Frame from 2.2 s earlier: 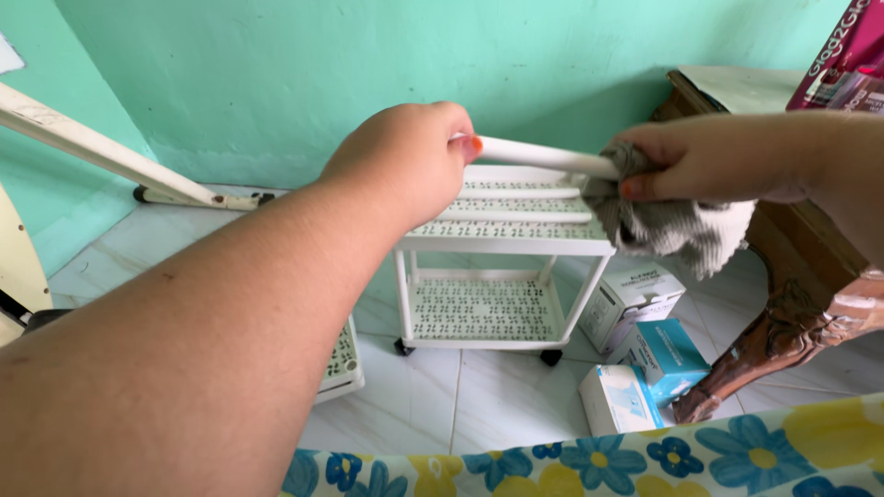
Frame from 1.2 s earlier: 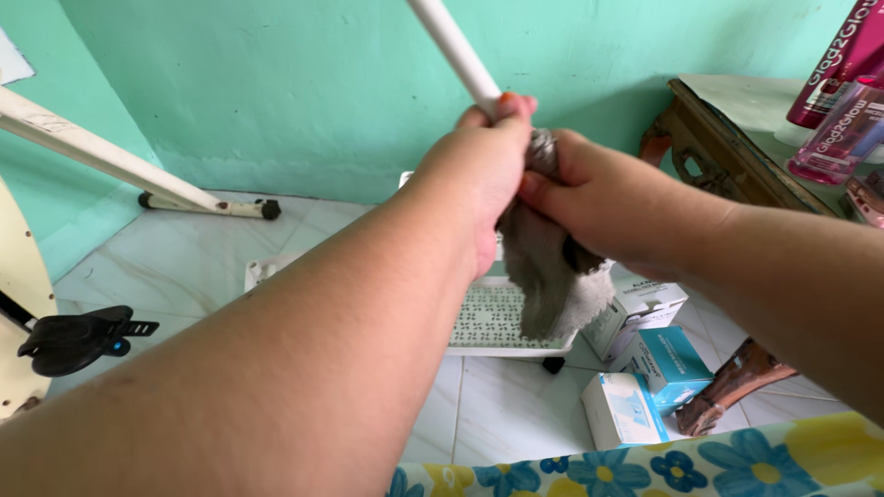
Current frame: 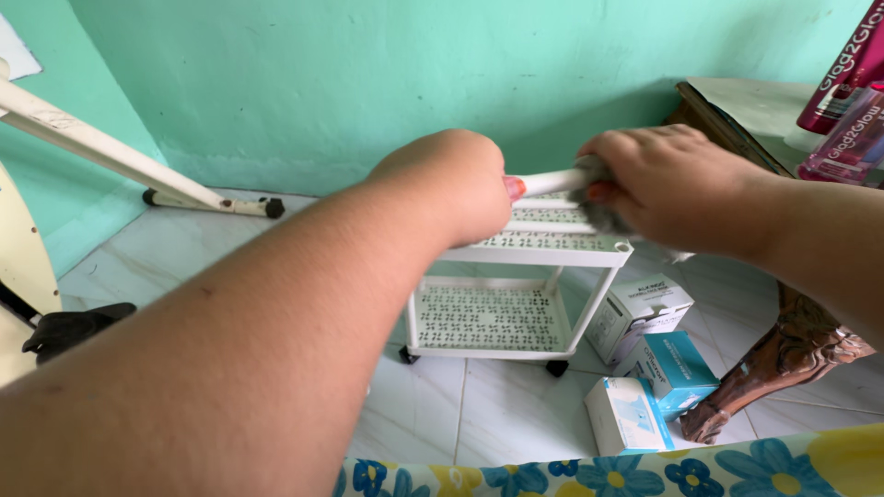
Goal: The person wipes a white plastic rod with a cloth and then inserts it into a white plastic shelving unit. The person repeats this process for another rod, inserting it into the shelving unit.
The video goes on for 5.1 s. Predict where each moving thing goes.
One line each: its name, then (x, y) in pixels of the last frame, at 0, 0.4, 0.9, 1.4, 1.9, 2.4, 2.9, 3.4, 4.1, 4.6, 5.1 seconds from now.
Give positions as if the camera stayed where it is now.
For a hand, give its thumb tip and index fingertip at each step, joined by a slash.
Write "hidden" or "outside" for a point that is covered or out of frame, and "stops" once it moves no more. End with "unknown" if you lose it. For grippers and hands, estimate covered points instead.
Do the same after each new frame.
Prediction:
white plastic rod: (559, 181) (539, 203) (535, 187) (561, 176) (541, 176) (539, 173) (498, 96) (633, 153) (526, 142) (538, 150) (543, 196)
gray cloth: (601, 200) (581, 232) (627, 268) (639, 230) (591, 207) (658, 263) (726, 159) (603, 139) (637, 190) (578, 165) (588, 235)
left hand: (517, 189)/(482, 207) (511, 193)/(496, 225) (521, 194)/(509, 185) (497, 178)/(477, 196) (503, 175)/(485, 198) (519, 181)/(519, 177) (446, 131)/(451, 158) (557, 131)/(525, 149) (435, 108)/(426, 150) (492, 116)/(482, 171) (528, 202)/(496, 200)
right hand: (581, 195)/(582, 151) (562, 221)/(550, 185) (554, 202)/(558, 209) (583, 198)/(582, 159) (580, 196)/(578, 167) (563, 187)/(579, 204) (697, 78)/(715, 93) (616, 58)/(590, 66) (626, 183)/(631, 154) (584, 185)/(585, 131) (574, 225)/(576, 219)

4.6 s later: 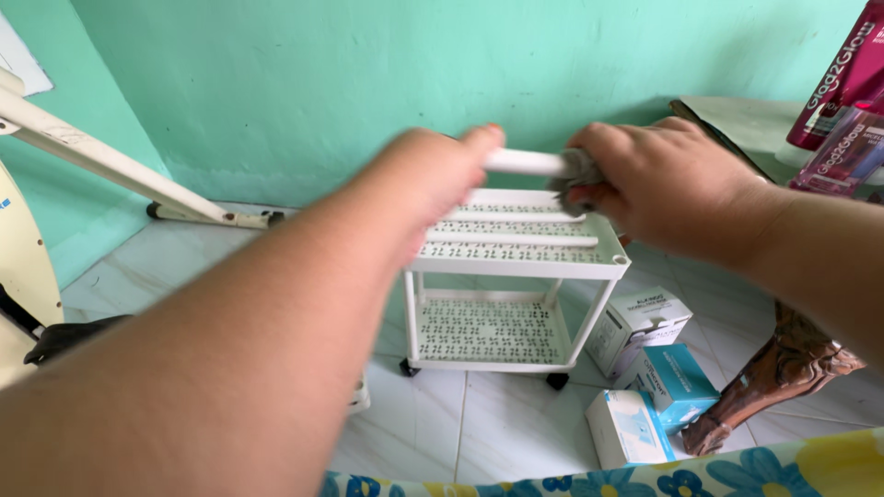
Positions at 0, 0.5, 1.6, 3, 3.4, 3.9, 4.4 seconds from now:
white plastic rod: (539, 164) (543, 209) (528, 209) (539, 193) (505, 117) (587, 193) (531, 151)
gray cloth: (577, 179) (587, 247) (548, 217) (593, 247) (729, 173) (638, 103) (569, 210)
left hand: (495, 132)/(484, 184) (530, 214)/(498, 212) (509, 185)/(507, 221) (511, 194)/(494, 187) (408, 162)/(402, 167) (562, 223)/(547, 259) (529, 104)/(512, 112)
right hand: (583, 198)/(584, 147) (574, 237)/(575, 231) (560, 234)/(540, 188) (558, 216)/(558, 184) (719, 109)/(726, 116) (657, 15)/(623, 34) (528, 192)/(563, 184)

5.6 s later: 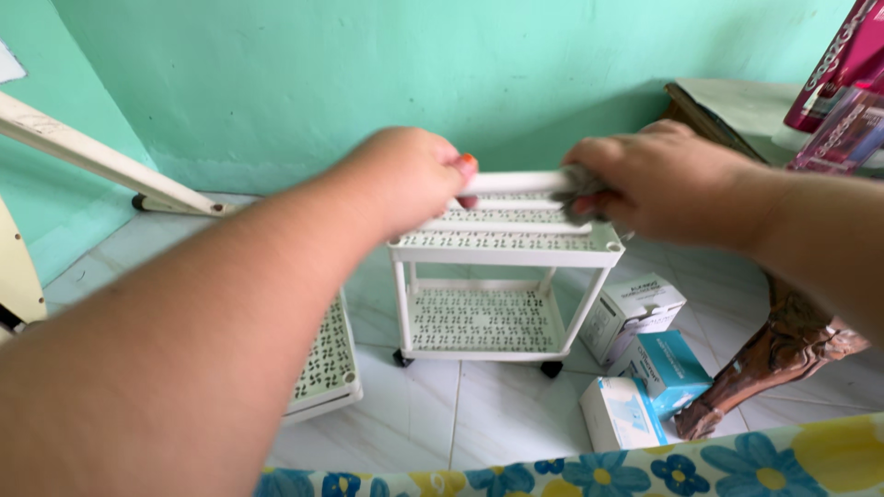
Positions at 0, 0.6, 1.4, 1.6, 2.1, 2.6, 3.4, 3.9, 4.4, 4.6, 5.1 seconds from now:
white plastic rod: (532, 181) (526, 203) (508, 186) (519, 183) (523, 187) (503, 174) (605, 112) (527, 166) (550, 172) (502, 172) (502, 176)
gray cloth: (583, 193) (559, 235) (535, 219) (552, 199) (595, 234) (613, 210) (569, 125) (650, 96) (509, 226) (587, 216) (551, 223)
left hand: (474, 171)/(470, 200) (513, 193)/(494, 206) (508, 185)/(492, 197) (484, 173)/(479, 182) (513, 178)/(504, 172) (434, 164)/(431, 180) (540, 205)/(541, 227) (450, 198)/(451, 226) (458, 181)/(449, 191) (419, 178)/(423, 195) (459, 177)/(455, 188)
right hand: (579, 209)/(565, 173) (552, 227)/(538, 193) (520, 218)/(535, 195) (538, 207)/(545, 186) (522, 197)/(538, 214) (591, 198)/(594, 195) (614, 67)/(591, 74) (665, 51)/(648, 53) (489, 213)/(483, 168) (556, 189)/(551, 158) (520, 200)/(519, 162)

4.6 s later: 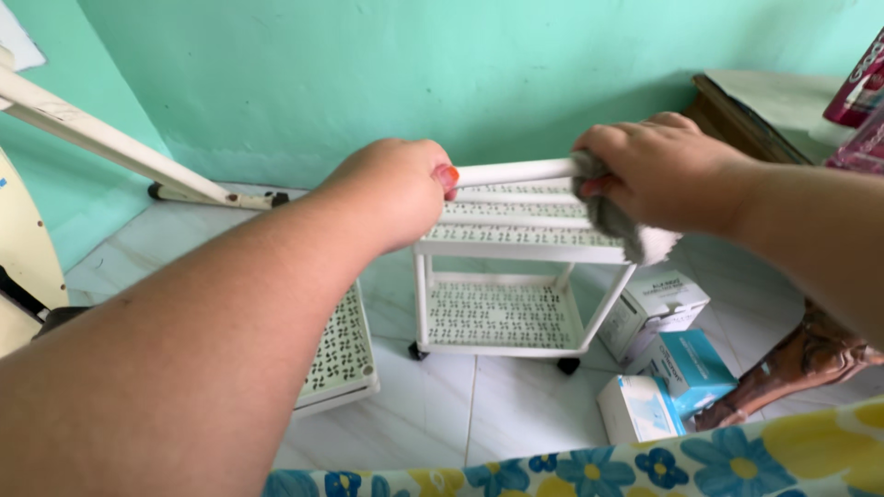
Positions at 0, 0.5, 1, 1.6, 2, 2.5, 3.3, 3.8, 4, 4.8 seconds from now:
white plastic rod: (532, 171) (532, 175) (535, 194) (515, 219) hidden hidden hidden hidden hidden hidden
white plastic rod: hidden hidden hidden (318, 274) (318, 274) (322, 286) (470, 141) (607, 149) (565, 162) (565, 149)
gray cloth: (619, 218) (583, 224) (708, 249) (642, 247) (651, 251) (636, 245) (587, 141) (572, 214) (612, 213) (641, 212)
left hand: (452, 174)/(453, 192) (493, 175)/(486, 185) (460, 199)/(456, 198) (338, 292)/(309, 293) (292, 371)/(279, 365) (309, 373)/(298, 376) (431, 174)/(433, 192) (544, 154)/(530, 176) (512, 152)/(511, 171) (503, 141)/(492, 156)
right hand: (588, 190)/(583, 157) (552, 200)/(552, 161) (643, 205)/(636, 189) (609, 228)/(590, 205) (600, 196)/(591, 184) (585, 188)/(579, 181) (595, 37)/(581, 53) (577, 188)/(559, 140) (623, 183)/(611, 150) (631, 170)/(629, 145)

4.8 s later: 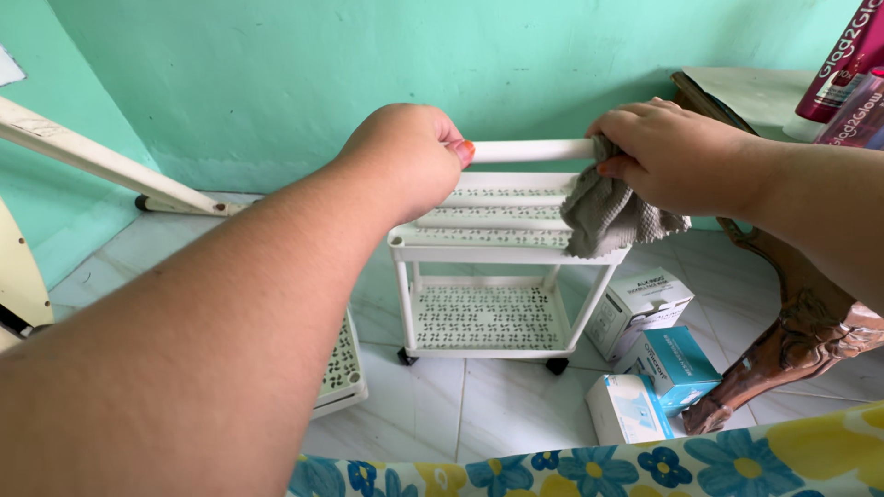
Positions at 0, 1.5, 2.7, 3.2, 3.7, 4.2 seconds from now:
white plastic rod: (532, 150) (548, 147) (541, 151) (556, 109) (586, 183) (515, 142)
gray cloth: (610, 210) (604, 232) (632, 237) (617, 96) (577, 232) (627, 228)
left hand: (466, 146)/(459, 161) (516, 137)/(509, 183) (512, 150)/(495, 161) (520, 139)/(522, 173) (511, 78)/(493, 120) (465, 111)/(466, 121)
right hand: (598, 169)/(596, 144) (582, 157)/(560, 117) (581, 156)/(552, 137) outside/(629, 17) (524, 129)/(532, 145) (553, 202)/(579, 177)

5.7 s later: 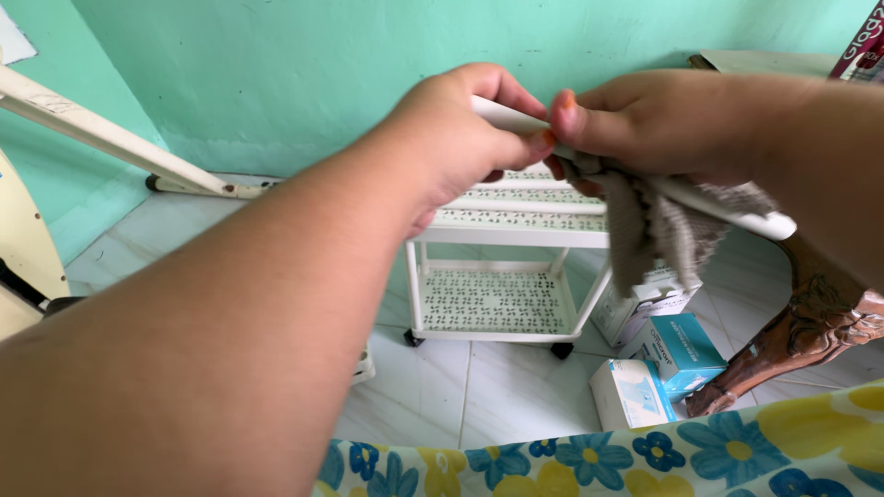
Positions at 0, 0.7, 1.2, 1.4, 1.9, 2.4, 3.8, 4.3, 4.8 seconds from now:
white plastic rod: (608, 160) (573, 144) (507, 133) (508, 153) (495, 133) (505, 144) (519, 136) (554, 113) (551, 98)
gray cloth: (663, 221) (635, 212) (590, 139) (602, 47) (568, 86) (588, 93) (544, 117) (553, 108) (652, 37)
left hand: (548, 145)/(534, 122) (541, 141)/(529, 127) (455, 137)/(456, 169) (440, 166)/(457, 209) (433, 148)/(453, 198) (417, 157)/(435, 211) (456, 126)/(454, 177) (458, 135)/(478, 183) (469, 154)/(498, 197)
right hand: (550, 130)/(570, 152) (537, 125)/(541, 140) (563, 102)/(559, 82) outside (542, 111)/(519, 68) (585, 123)/(569, 71) (542, 153)/(525, 103) (513, 174)/(492, 114) (717, 42)/(678, 17)

